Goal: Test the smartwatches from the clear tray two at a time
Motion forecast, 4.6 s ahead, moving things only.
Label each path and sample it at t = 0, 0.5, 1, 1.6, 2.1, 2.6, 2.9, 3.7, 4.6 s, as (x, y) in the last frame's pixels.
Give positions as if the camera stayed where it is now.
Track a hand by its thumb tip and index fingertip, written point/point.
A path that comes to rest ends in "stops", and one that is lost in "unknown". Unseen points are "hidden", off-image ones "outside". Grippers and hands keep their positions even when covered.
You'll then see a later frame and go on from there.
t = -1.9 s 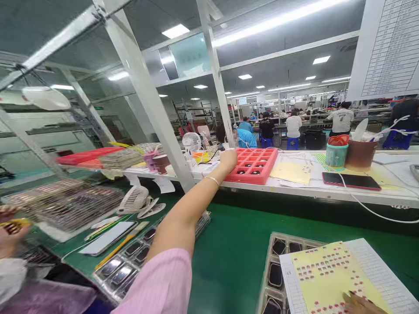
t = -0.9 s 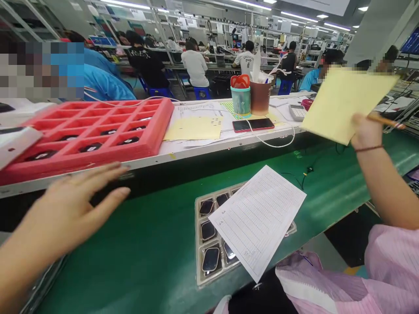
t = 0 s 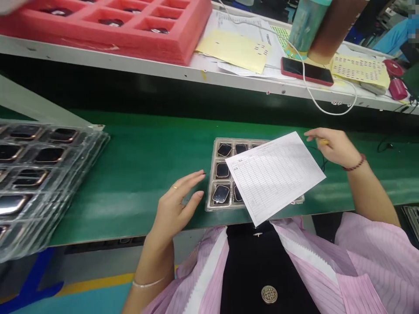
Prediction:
white paper form: (275, 175) (269, 179) (246, 203) (253, 185) (244, 192) (248, 189) stops
orange pen: (323, 141) (305, 129) (281, 139) (266, 152) (271, 152) (275, 151) (273, 148) (275, 152) (280, 152)
left hand: (201, 190)/(206, 177) (221, 209)/(229, 192) (238, 217)/(263, 199) (243, 219)/(263, 201) (250, 221)/(265, 195) (257, 216)/(270, 192) stops
right hand: (315, 139)/(304, 135) (296, 140)/(302, 141) (268, 127)/(260, 141) (246, 145)/(245, 143) (249, 148)/(249, 150) (242, 159)/(254, 159) (245, 157)/(256, 158) (245, 156)/(258, 161) (249, 157)/(260, 160)

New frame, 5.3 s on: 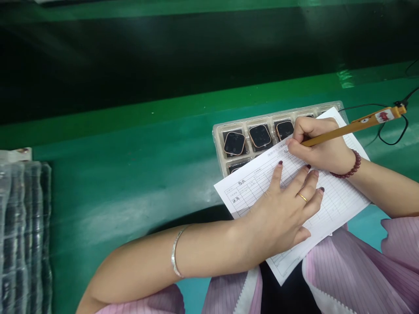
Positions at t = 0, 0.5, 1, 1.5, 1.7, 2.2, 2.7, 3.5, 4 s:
white paper form: (293, 193) (294, 193) (295, 195) (295, 196) (295, 197) (295, 197) (295, 197) (298, 187) (287, 207)
orange pen: (352, 127) (350, 129) (349, 132) (347, 131) (349, 121) (347, 132) (349, 132) (352, 129) (370, 96)
right hand: (280, 145)/(305, 148) (290, 142)/(307, 147) (293, 141)/(307, 147) (292, 142)/(309, 146) (288, 141)/(305, 143) (294, 141)/(309, 146) (294, 142)/(310, 145) (351, 129)/(338, 131) (331, 86)/(312, 116)

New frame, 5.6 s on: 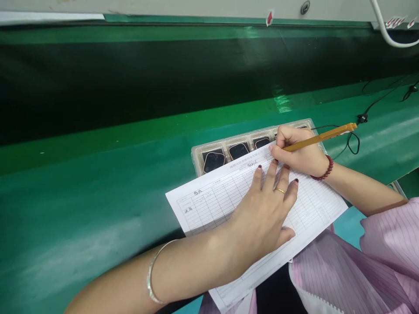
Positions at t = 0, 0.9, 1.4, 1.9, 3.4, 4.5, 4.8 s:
white paper form: (255, 220) (255, 221) (256, 220) (259, 229) (255, 231) stops
orange pen: (319, 138) (320, 138) (330, 125) (343, 139) (331, 145) (334, 144) (336, 143)
left hand: (296, 229)/(294, 182) (295, 229)/(294, 182) (296, 230)/(295, 182) (288, 234)/(289, 188) unknown
right hand: (273, 148)/(285, 152) (275, 145)/(287, 150) (275, 138)/(293, 142) (294, 137)/(294, 141) (292, 145)/(306, 151) stops

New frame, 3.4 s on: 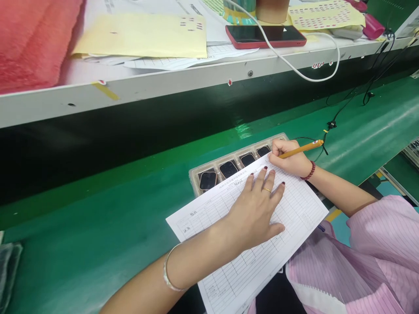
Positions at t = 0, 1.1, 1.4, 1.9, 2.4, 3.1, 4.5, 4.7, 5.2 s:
white paper form: (247, 234) (247, 233) (247, 234) (246, 234) (259, 222) (260, 233) (241, 166) stops
orange pen: (300, 150) (302, 149) (303, 148) (309, 146) (293, 160) (288, 176) (291, 184) (298, 194) (302, 202)
right hand: (270, 155)/(281, 158) (272, 154)/(282, 157) (273, 154)/(283, 157) (273, 147)/(284, 152) (283, 156)/(280, 158) (287, 164)/(284, 167) (259, 221)/(273, 207) (261, 220)/(279, 216) (261, 214)/(277, 217)

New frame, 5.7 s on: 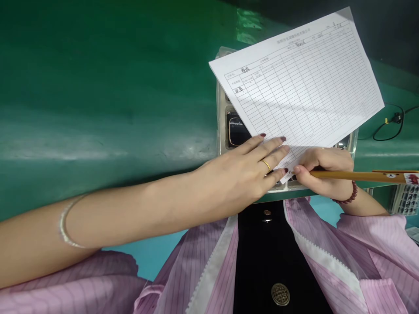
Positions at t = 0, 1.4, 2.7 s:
white paper form: (300, 90) (305, 89) (310, 88)
orange pen: (361, 176) (371, 177) (390, 180)
right hand: (288, 169)/(307, 179) (293, 163)/(312, 177) (298, 164)/(317, 177)

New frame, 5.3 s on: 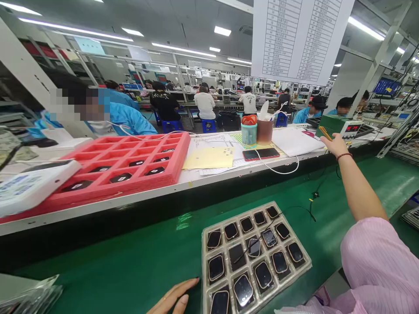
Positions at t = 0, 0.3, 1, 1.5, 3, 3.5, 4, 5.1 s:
orange pen: (325, 133) (300, 140) (277, 142) stops
clear tray of smartwatches: (252, 256) (252, 256) (252, 256) (252, 256) (175, 247) (164, 254) (148, 264) (160, 264)
thin black charging cable: (310, 212) (310, 212) (310, 210) (309, 210) hidden hidden hidden (321, 210)
right hand: (319, 139)/(329, 136) (307, 141)/(307, 135) (254, 250)/(255, 250) (257, 222)/(257, 224) unknown

